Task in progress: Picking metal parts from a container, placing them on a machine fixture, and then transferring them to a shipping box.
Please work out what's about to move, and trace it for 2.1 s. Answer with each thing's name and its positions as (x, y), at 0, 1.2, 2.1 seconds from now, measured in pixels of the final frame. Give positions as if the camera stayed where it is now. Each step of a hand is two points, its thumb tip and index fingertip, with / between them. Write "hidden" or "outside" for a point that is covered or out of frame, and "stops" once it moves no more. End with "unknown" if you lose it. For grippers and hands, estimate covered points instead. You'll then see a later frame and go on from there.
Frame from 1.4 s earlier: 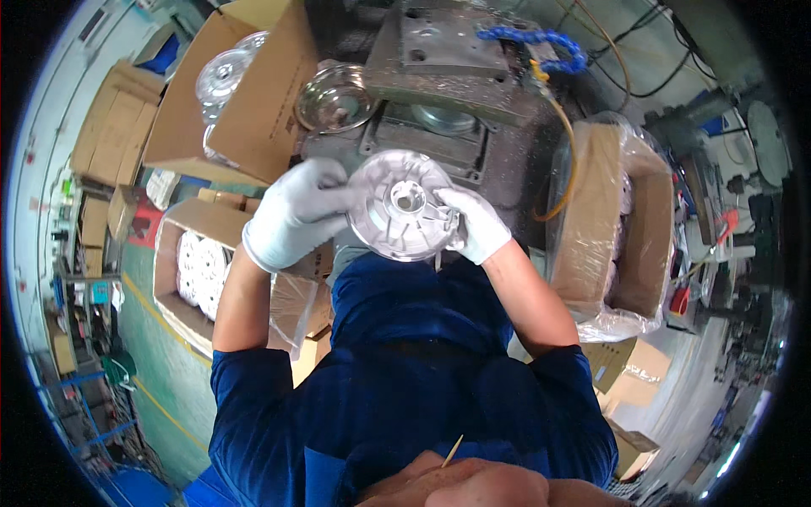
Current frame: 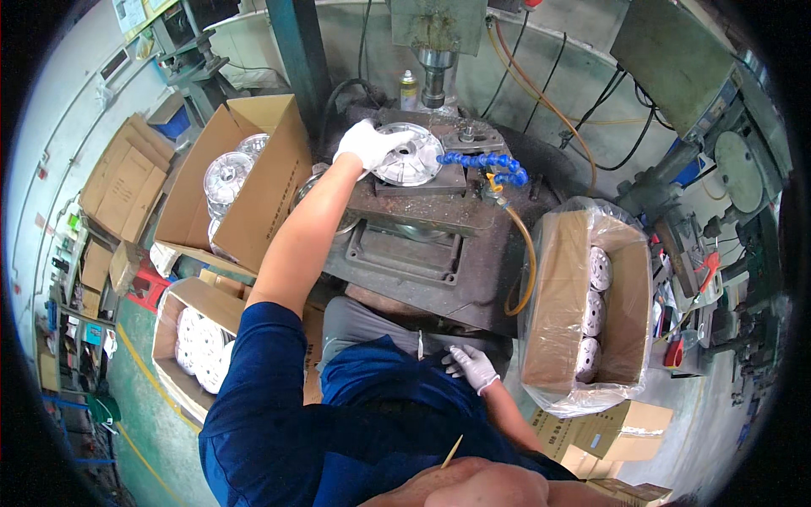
right hand: (452, 350)/(446, 352) (450, 355)/(449, 355) (474, 337)/(461, 340)

